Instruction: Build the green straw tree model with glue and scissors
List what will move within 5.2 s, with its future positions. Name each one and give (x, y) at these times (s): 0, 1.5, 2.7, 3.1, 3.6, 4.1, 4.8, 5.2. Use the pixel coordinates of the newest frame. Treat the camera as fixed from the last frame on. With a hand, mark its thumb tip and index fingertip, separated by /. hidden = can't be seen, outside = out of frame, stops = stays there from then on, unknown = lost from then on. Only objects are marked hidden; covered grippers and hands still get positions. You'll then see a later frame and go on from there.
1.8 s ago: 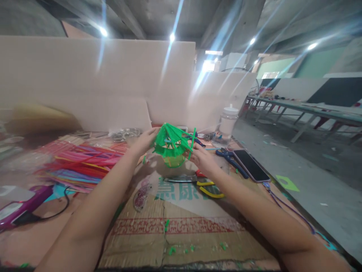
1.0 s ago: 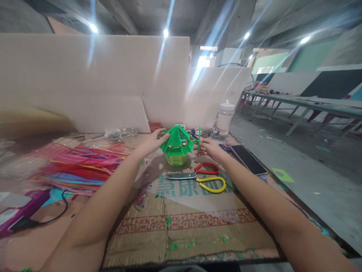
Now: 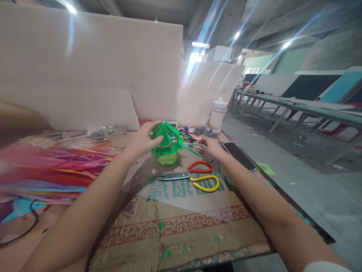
green straw piece: (193, 151) (187, 149) (188, 157) stops
blue hot glue gun: (187, 135) (187, 135) (191, 122) (193, 113) (188, 115) (186, 118) (186, 121) (187, 121)
right hand: (199, 145)/(198, 144) (193, 151)/(194, 153) (191, 131)/(190, 131) (193, 128)/(191, 129) (187, 138)/(188, 136) (186, 138)/(190, 137) stops

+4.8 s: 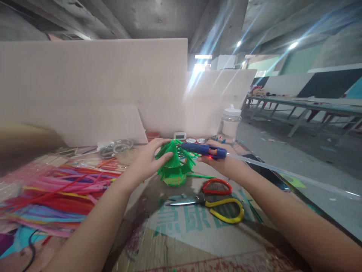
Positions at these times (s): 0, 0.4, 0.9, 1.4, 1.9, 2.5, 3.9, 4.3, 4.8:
blue hot glue gun: (205, 150) (205, 150) (206, 150) (206, 151) (206, 152) (206, 155) (206, 161) (207, 158) (207, 158)
right hand: (197, 159)/(203, 155) (197, 158)/(201, 153) (197, 158)/(201, 152) (197, 158)/(201, 153) (197, 160)/(199, 155) (198, 162)/(198, 156) (200, 168)/(198, 158) (200, 164)/(199, 154) (199, 164)/(198, 155)

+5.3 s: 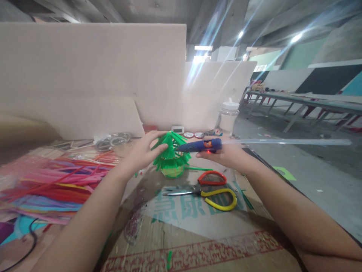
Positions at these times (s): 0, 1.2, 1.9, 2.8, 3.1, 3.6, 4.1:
right hand: (195, 155)/(196, 147) (197, 153)/(199, 147) (197, 156)/(195, 147) (196, 154)/(203, 150) stops

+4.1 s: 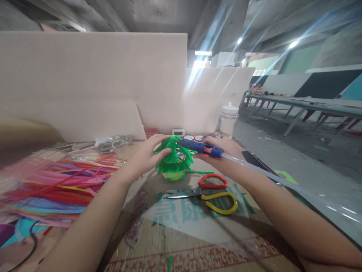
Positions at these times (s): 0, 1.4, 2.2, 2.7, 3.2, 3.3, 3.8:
blue hot glue gun: (203, 148) (203, 148) (204, 151) (204, 155) (204, 153) (204, 153) (211, 140)
right hand: (194, 154)/(202, 151) (196, 155)/(203, 153) (198, 159)/(198, 153) (199, 166)/(196, 155) (199, 161)/(196, 150) (199, 162)/(195, 152) (204, 147)/(203, 144)

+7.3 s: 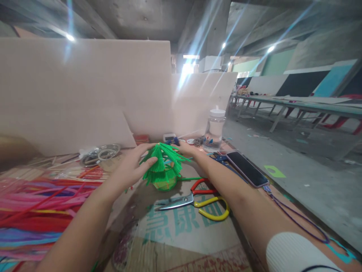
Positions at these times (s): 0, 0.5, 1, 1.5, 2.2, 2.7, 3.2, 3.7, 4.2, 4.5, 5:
green straw piece: (189, 179) (189, 179) (182, 181) (171, 161) (167, 172) (168, 173) (167, 172) (166, 172) (160, 172) stops
blue hot glue gun: (175, 141) (174, 151) stops
right hand: (171, 146)/(172, 147) (179, 152)/(181, 149) (189, 181)/(188, 179) (182, 152)/(185, 151) (169, 161)/(174, 165) (170, 158)/(174, 163) (170, 158)/(174, 163) (168, 158)/(171, 163) (170, 167)/(175, 173) (167, 175)/(167, 177) (167, 175)/(168, 182)

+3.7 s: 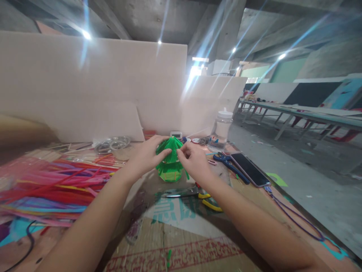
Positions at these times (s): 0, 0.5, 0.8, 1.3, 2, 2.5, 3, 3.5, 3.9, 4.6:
green straw piece: (181, 159) (175, 158) (175, 159) (175, 160) (174, 164) (175, 163) (175, 165) (174, 166) (173, 161) (177, 161)
right hand: (178, 151)/(180, 155) (180, 158)/(183, 165) (176, 165)/(175, 168) (176, 166)/(177, 173) (180, 162)/(183, 170) (182, 165)/(174, 162) (183, 164)/(174, 158) (184, 166)/(175, 162) (181, 163)/(180, 166) (177, 166)/(178, 172)

